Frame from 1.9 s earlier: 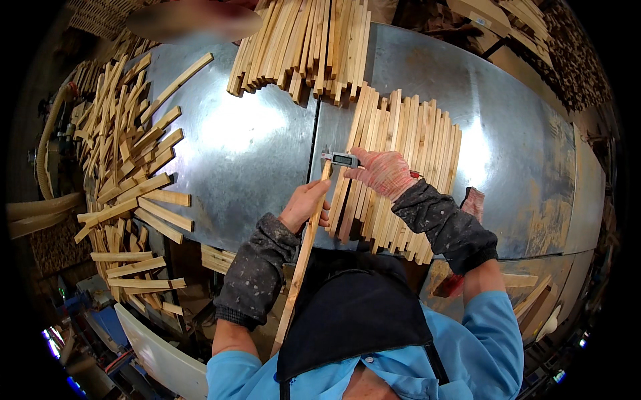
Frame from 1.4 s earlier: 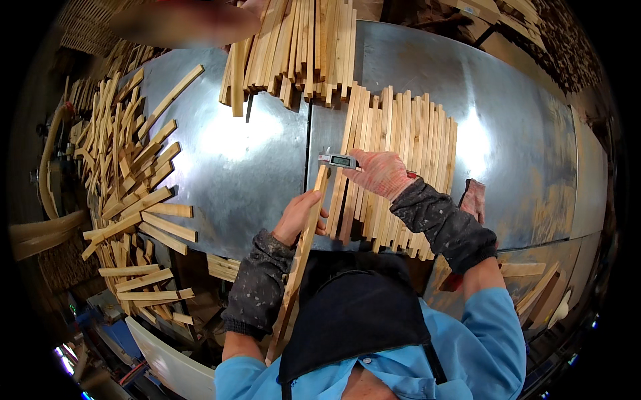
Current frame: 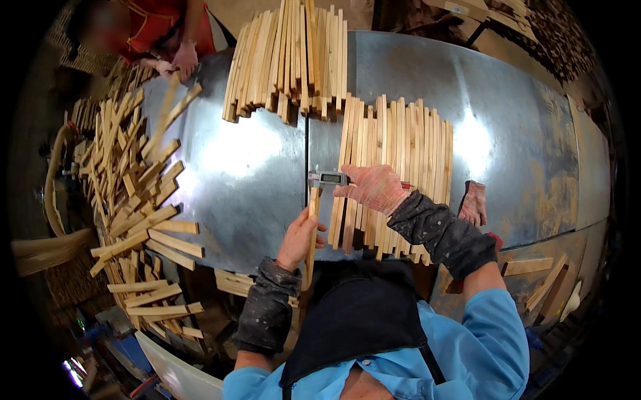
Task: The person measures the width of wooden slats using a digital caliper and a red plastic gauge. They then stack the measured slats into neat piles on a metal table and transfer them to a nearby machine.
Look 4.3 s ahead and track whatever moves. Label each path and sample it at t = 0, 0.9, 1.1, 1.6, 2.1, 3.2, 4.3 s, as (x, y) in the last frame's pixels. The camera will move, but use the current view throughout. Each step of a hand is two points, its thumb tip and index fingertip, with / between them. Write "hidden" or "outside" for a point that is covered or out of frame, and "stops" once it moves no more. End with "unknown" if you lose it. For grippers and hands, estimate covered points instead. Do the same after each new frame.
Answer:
digital caliper: (333, 179) (377, 193) (357, 200) (346, 213) (345, 215) (334, 203) (381, 249)
single wooden slat: (311, 235) (328, 194) (332, 190) (335, 177) stops
left hand: (313, 217)/(316, 206) (328, 199)/(322, 194) (318, 194)/(333, 200) (322, 212)/(338, 216) (330, 215)/(341, 216) (339, 207)/(337, 200) (382, 252)/(385, 244)
right hand: (337, 194)/(349, 173) (377, 205)/(384, 201) (360, 213)/(367, 202) (350, 229)/(354, 200) (351, 227)/(355, 206) (346, 213)/(353, 202) (381, 268)/(394, 251)

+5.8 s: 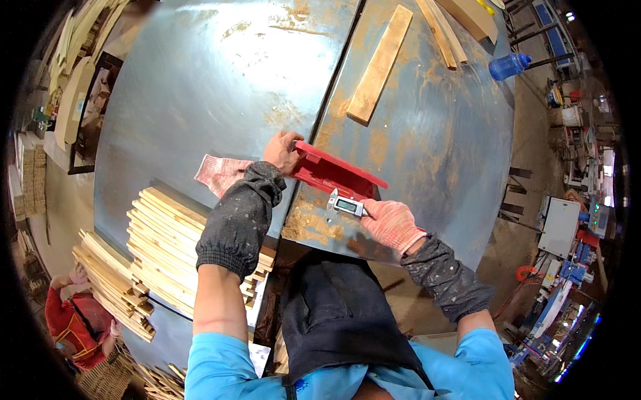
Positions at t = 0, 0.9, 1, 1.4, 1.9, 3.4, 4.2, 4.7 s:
digital caliper: (348, 206) (235, 311) (224, 330) (209, 364) (216, 364) (208, 351) stops
red plastic caliper case: (338, 173) (243, 297) (230, 319) (200, 360) (199, 363) (183, 345) (186, 349) (185, 350)
left hand: (301, 153)/(301, 138) (217, 300)/(217, 293) (208, 319)/(206, 312) (192, 357)/(188, 352) (199, 367)/(193, 360) (211, 361)/(193, 346) (216, 364)/(199, 350) (216, 365)/(198, 351)
right hand: (361, 217)/(367, 209) (253, 315)/(249, 295) (239, 331)/(229, 314) (213, 360)/(198, 354) (184, 352)/(166, 331) (156, 306)/(167, 296) (155, 311)/(164, 299) (155, 311)/(164, 301)

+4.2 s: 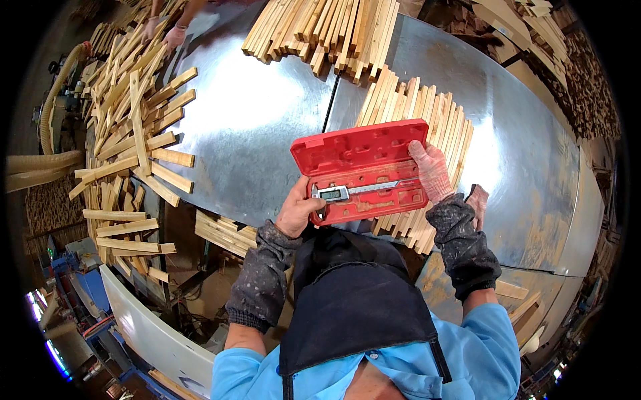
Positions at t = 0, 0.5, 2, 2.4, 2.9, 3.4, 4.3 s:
digital caliper: (334, 194) (333, 194) (319, 183) (322, 188) (300, 193) hidden hidden
red plastic caliper case: (363, 173) (360, 172) (347, 157) (347, 161) (319, 180) (308, 165) (253, 111)
left hand: (322, 202)/(324, 168) (320, 202)/(323, 167) (306, 195)/(308, 159) (310, 201)/(309, 165) (253, 191)/(283, 175) (272, 178)/(274, 162) (235, 146)/(247, 132)
right hand: (413, 141)/(404, 142) (409, 137)/(401, 139) (393, 119)/(384, 126) (389, 119)/(382, 126) (378, 121)/(353, 117) (343, 136)/(339, 110) (248, 159)/(253, 146)

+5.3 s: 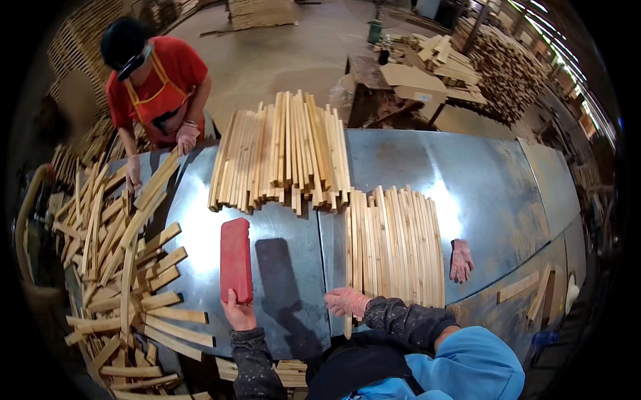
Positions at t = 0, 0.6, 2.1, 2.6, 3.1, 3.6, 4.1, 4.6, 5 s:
single wooden slat: (349, 268) (349, 268) (349, 268) (349, 268) (349, 268) (358, 291) (336, 316) outside outside
red plastic caliper case: (235, 261) (354, 187) (379, 68) stops
wide bundle of wooden slats: (395, 250) (395, 250) (395, 250) (395, 250) (393, 257) (390, 267) (350, 268) (326, 383) outside
left hand: (232, 290)/(229, 282) (343, 231)/(343, 225) (323, 261)/(317, 264) (328, 250)/(317, 250) (359, 275)/(338, 256) (372, 292)/(347, 276) (356, 302)/(317, 303) (363, 398)/outside outside
right hand: (324, 298)/(322, 301) (371, 220)/(365, 218) (394, 145)/(388, 147) (444, 239)/(448, 237) (426, 256)/(434, 259) (421, 260)/(425, 263) (374, 240)/(375, 242) (316, 303)/(322, 290) outside

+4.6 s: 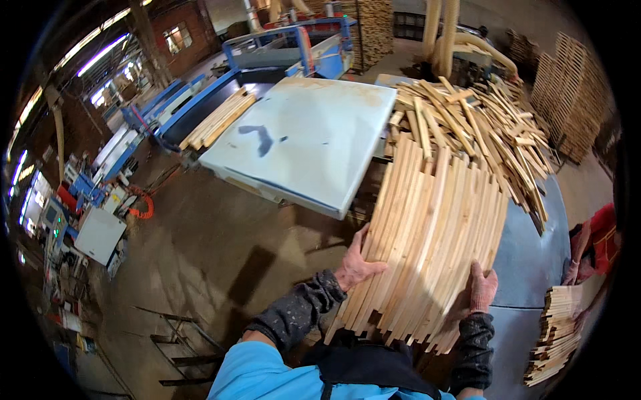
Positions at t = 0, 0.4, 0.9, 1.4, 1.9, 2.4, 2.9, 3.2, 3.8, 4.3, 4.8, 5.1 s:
single wooden slat: (367, 252) (250, 237) (172, 190) (125, 161) (143, 139) (177, 123) (184, 124) hidden hidden hidden hidden hidden
wide bundle of wooden slats: (429, 245) (287, 205) (194, 146) (149, 132) (164, 114) (188, 111) (191, 114) (188, 113) (183, 115) hidden hidden hidden
left hand: (385, 271)/(372, 231) (266, 240)/(253, 216) (187, 189)/(173, 178) (142, 176)/(132, 173) (151, 135)/(150, 129) (185, 121)/(190, 118) (194, 124)/(196, 123) (189, 118)/(192, 111) (195, 140)/(202, 136) (206, 225)/(216, 232) (270, 288)/(284, 296) (302, 327)/(313, 335)
right hand: (476, 271)/(480, 282) (359, 207)/(378, 215) (244, 139)/(258, 136) (171, 127)/(185, 125) (182, 114)/(196, 114) (208, 116)/(218, 121) (208, 124)/(215, 129) (205, 123)/(211, 128) (189, 157)/(200, 156) (208, 244)/(221, 250) (250, 318)/(250, 317) (278, 344)/(276, 344)

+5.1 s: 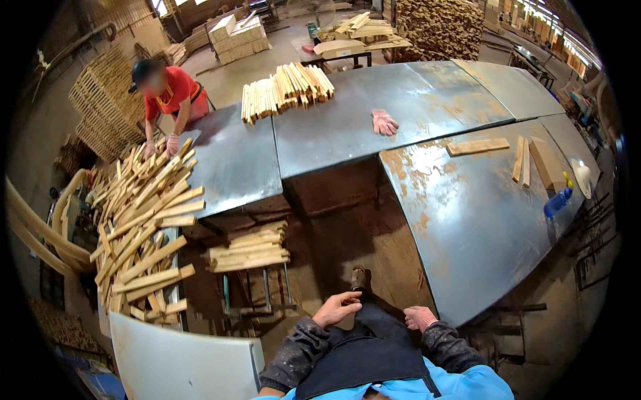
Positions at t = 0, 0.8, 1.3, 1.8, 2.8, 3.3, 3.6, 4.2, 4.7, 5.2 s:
narrow bundle of wooden slats: (295, 82) (295, 82) (295, 82) (296, 83) (311, 113) (281, 140) (264, 212) (261, 288) (268, 285) (266, 285)
left hand: (362, 305)/(363, 293) (317, 183)/(317, 184) (300, 124)/(285, 123) (298, 104)/(282, 103) (312, 121)/(307, 125) (304, 150)/(288, 157) (296, 208)/(283, 220) (276, 287)/(273, 293) (276, 287)/(274, 292) (280, 294)/(289, 300)
right hand: (408, 311)/(409, 312) (345, 177)/(348, 182) (323, 107)/(335, 98) (312, 99)/(316, 87) (321, 113)/(329, 112) (305, 139)/(302, 135) (287, 193)/(276, 187) (264, 275)/(261, 264) (267, 270)/(273, 263) (298, 264)/(305, 262)

